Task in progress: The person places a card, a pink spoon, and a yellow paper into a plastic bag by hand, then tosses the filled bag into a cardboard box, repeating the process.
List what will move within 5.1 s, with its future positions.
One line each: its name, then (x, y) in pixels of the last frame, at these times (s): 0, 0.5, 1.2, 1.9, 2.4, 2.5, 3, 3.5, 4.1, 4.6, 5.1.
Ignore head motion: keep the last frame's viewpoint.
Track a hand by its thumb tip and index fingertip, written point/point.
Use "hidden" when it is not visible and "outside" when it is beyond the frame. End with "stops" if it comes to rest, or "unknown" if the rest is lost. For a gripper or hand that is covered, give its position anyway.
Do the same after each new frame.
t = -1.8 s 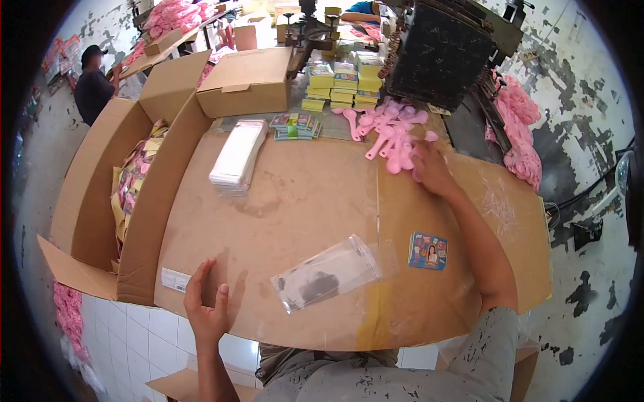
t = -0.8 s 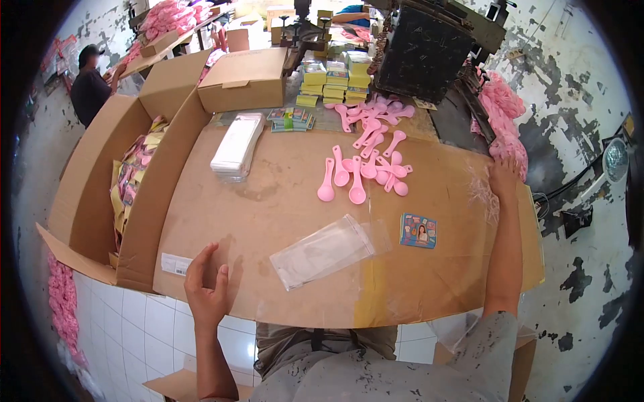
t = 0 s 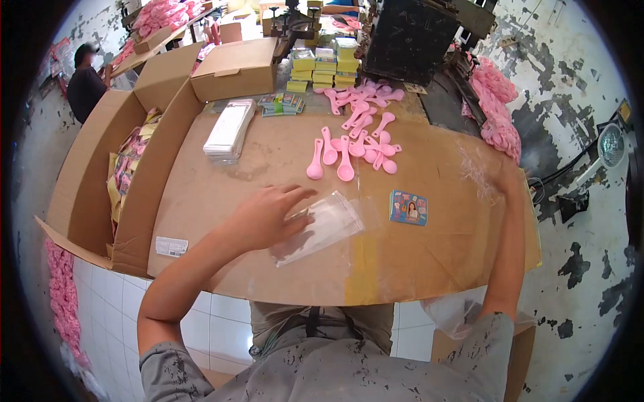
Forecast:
blue picture card with yellow back: (409, 208) (409, 208) (408, 208) (397, 199) (370, 187) (370, 195) (372, 190) (365, 191) (335, 221) (317, 226) (317, 225)
pink plastic spoon: (345, 162) (345, 162) (345, 162) (345, 162) (345, 162) (345, 162) (345, 162) (345, 162) (345, 162) (348, 166) (357, 175)
left hand: (309, 223)/(312, 195) (318, 213)/(320, 188) (325, 218)/(320, 200) (316, 201)/(312, 190) (315, 197)/(314, 192) (316, 199)/(315, 193) (316, 202)/(316, 197) (321, 204)/(323, 187) (330, 221)/(337, 198) (324, 211)/(330, 193) (323, 214)/(326, 192)
right hand: (499, 160)/(485, 154) (510, 151)/(491, 149) (423, 208)/(423, 190) (412, 201)/(412, 193) (380, 191)/(378, 174) (380, 195)/(376, 180) (380, 185)/(380, 170) (375, 189)/(377, 173) (352, 211)/(351, 199) (346, 165)/(345, 152) (355, 180)/(357, 149)

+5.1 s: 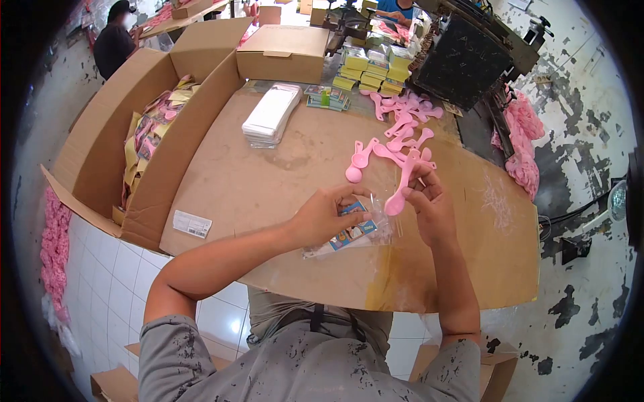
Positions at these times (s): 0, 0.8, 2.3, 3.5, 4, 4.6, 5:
blue picture card with yellow back: (351, 227) (348, 234) (366, 247) (374, 225) (375, 228) (374, 227) (380, 212)
clear plastic bag: (351, 229) (354, 232) (369, 238) (375, 224) (377, 228) (375, 227) (380, 212)
pink plastic spoon: (401, 186) (347, 243) hidden hidden (366, 239) (364, 240) (364, 204)
left hand: (364, 218)/(369, 197) (371, 216)/(380, 204) (370, 224)/(383, 198) (367, 205)/(373, 196) (362, 196)/(375, 201) (365, 208)/(375, 200) (368, 200)/(376, 185)
right hand: (402, 192)/(407, 161) (406, 201)/(399, 189) (471, 196)/(471, 192) (395, 209)/(391, 201) (397, 212)/(392, 205) (395, 212)/(390, 202) (394, 221)/(390, 199)

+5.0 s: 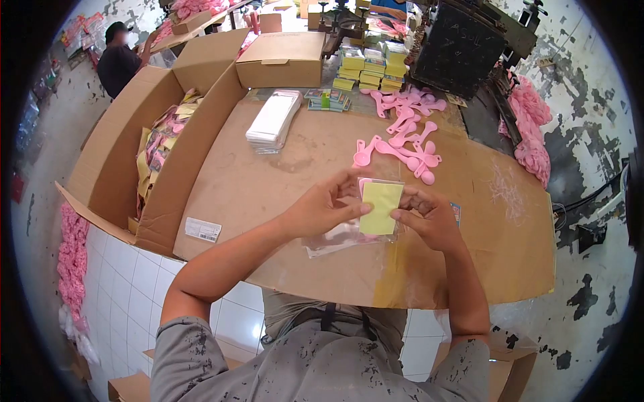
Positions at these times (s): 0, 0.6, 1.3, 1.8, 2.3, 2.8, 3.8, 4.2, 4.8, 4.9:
blue picture card with yellow back: (455, 214) (443, 214) (399, 222) (407, 201) (403, 204) (373, 200) (352, 221) (352, 224) (353, 224) (352, 230)
clear plastic bag: (342, 237) (342, 237) (350, 224) (342, 224) (332, 226) (330, 222) (342, 217) (340, 219) (340, 220) (338, 225)
pink plastic spoon: hidden hidden hidden hidden hidden hidden (405, 182) (407, 188) (407, 191) (400, 197)
left hand: (367, 196)/(374, 181) (345, 186)/(345, 169) (355, 201)/(355, 193) (364, 204)/(365, 183) (364, 207)/(365, 180) (361, 199)/(364, 177) (364, 199)/(368, 183) (364, 205)/(376, 191) (364, 209)/(376, 190) (365, 211)/(376, 196)
right hand: (395, 216)/(390, 194) (448, 216)/(449, 199) (400, 220)/(397, 209) (415, 197)/(415, 185) (412, 201)/(412, 188) (395, 199)/(396, 187) (429, 176)/(433, 172) (429, 179)/(436, 177) (432, 180)/(438, 177) (424, 184)/(429, 182)

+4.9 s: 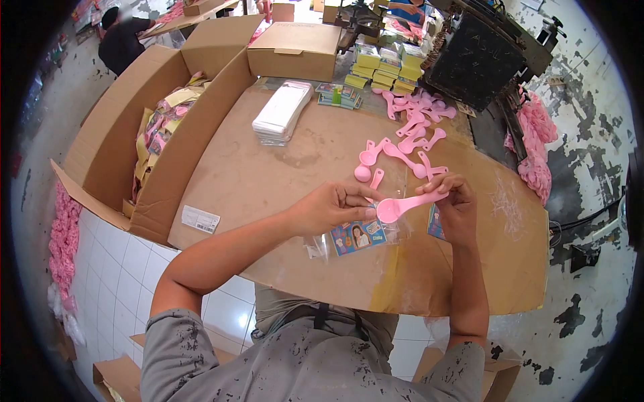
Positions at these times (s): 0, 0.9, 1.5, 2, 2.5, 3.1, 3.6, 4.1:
blue picture card with yellow back: (358, 234) (384, 246) (368, 241) (364, 248) (370, 229) (378, 225) stops
clear plastic bag: (356, 234) (384, 241) (371, 234) (370, 237) (371, 227) (378, 225) stops
pink plastic spoon: (409, 204) (383, 251) hidden hidden hidden (369, 239) stops
left hand: (373, 215)/(384, 200) (378, 221)/(390, 199) (370, 212)/(384, 184) (372, 222)/(388, 191) (371, 197)/(378, 176) (372, 203)/(379, 195) stops
right hand: (434, 193)/(439, 192) (401, 229)/(395, 222) (414, 192)/(416, 178) (437, 179)/(438, 176) (499, 204)/(507, 185) (396, 210)/(392, 197) (404, 211)/(399, 205) (402, 214)/(398, 204)

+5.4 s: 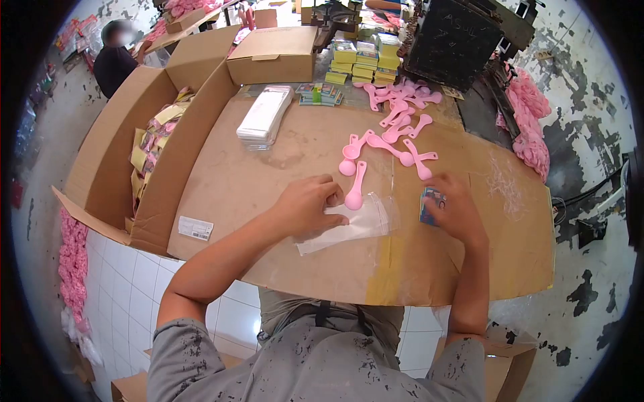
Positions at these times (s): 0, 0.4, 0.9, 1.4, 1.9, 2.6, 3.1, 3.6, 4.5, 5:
blue picture card with yellow back: (434, 206) (437, 204) (400, 215) (382, 209) (385, 193) (333, 222) (325, 214) (323, 223) (265, 222) (258, 230)
clear plastic bag: (346, 225) (347, 223) (345, 223) (334, 217) (338, 228) (347, 226) (343, 218) (346, 224) (348, 208) (353, 212)
pink plastic spoon: (420, 162) (420, 162) (420, 162) (420, 162) (420, 162) (420, 162) (415, 141) (381, 177) (353, 221) (356, 218)
pink plastic spoon: (356, 188) (356, 188) (356, 179) (355, 171) stops
left hand: (341, 220)/(334, 202) (344, 213)/(339, 204) (343, 206)/(344, 201) (338, 186)/(347, 181) (352, 203)/(356, 204) (357, 212)/(359, 209) (353, 199)/(356, 193) (357, 204)/(364, 198) (348, 217)/(362, 185) (350, 202)/(364, 185)
right hand: (425, 204)/(427, 187) (448, 202)/(452, 192) (403, 228)/(398, 223) (397, 216)/(391, 206) (403, 200)/(402, 177) (403, 172)/(399, 169) (411, 138)/(409, 122) (400, 155)/(398, 131) (385, 187)/(376, 179) (371, 190)/(366, 178)

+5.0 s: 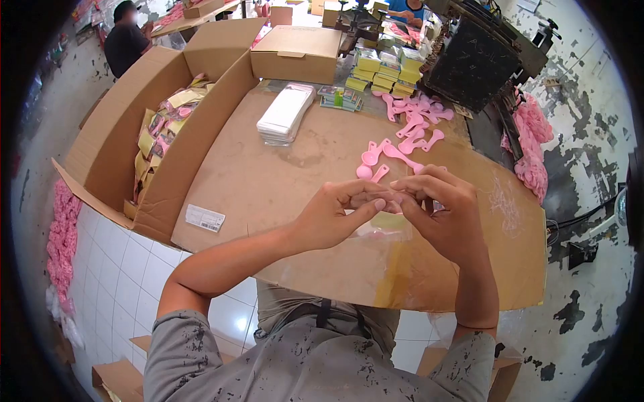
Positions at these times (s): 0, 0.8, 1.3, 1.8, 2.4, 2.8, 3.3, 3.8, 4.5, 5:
blue picture card with yellow back: (383, 221) (371, 232) (366, 234) (368, 214) (377, 219) (379, 217) (379, 219) (376, 221) (383, 204) (171, 98)
clear plastic bag: (382, 216) (375, 227) (373, 228) (372, 213) (380, 219) (383, 217) (383, 218) (379, 221) (385, 206) (171, 98)
pink plastic spoon: (386, 222) (386, 218) (386, 221) (384, 199) (394, 211) (398, 210) (395, 217) (392, 224) (402, 209) hidden
left hand: (378, 206)/(391, 191) (375, 207)/(385, 178) (376, 213)/(388, 182) (373, 193)/(372, 191) (373, 189)/(376, 185) (370, 194)/(373, 188) (368, 199)/(376, 190) (367, 197)/(371, 190) (373, 208)/(373, 203) (344, 158)/(347, 135)
right hand: (404, 196)/(402, 185) (407, 182)/(406, 165) (412, 174)/(418, 159) (519, 208)/(525, 191) (396, 202)/(391, 194) (404, 201)/(399, 194) (408, 206)/(401, 200) (402, 210)/(397, 197) (399, 210)/(398, 179) (451, 218)/(451, 200)

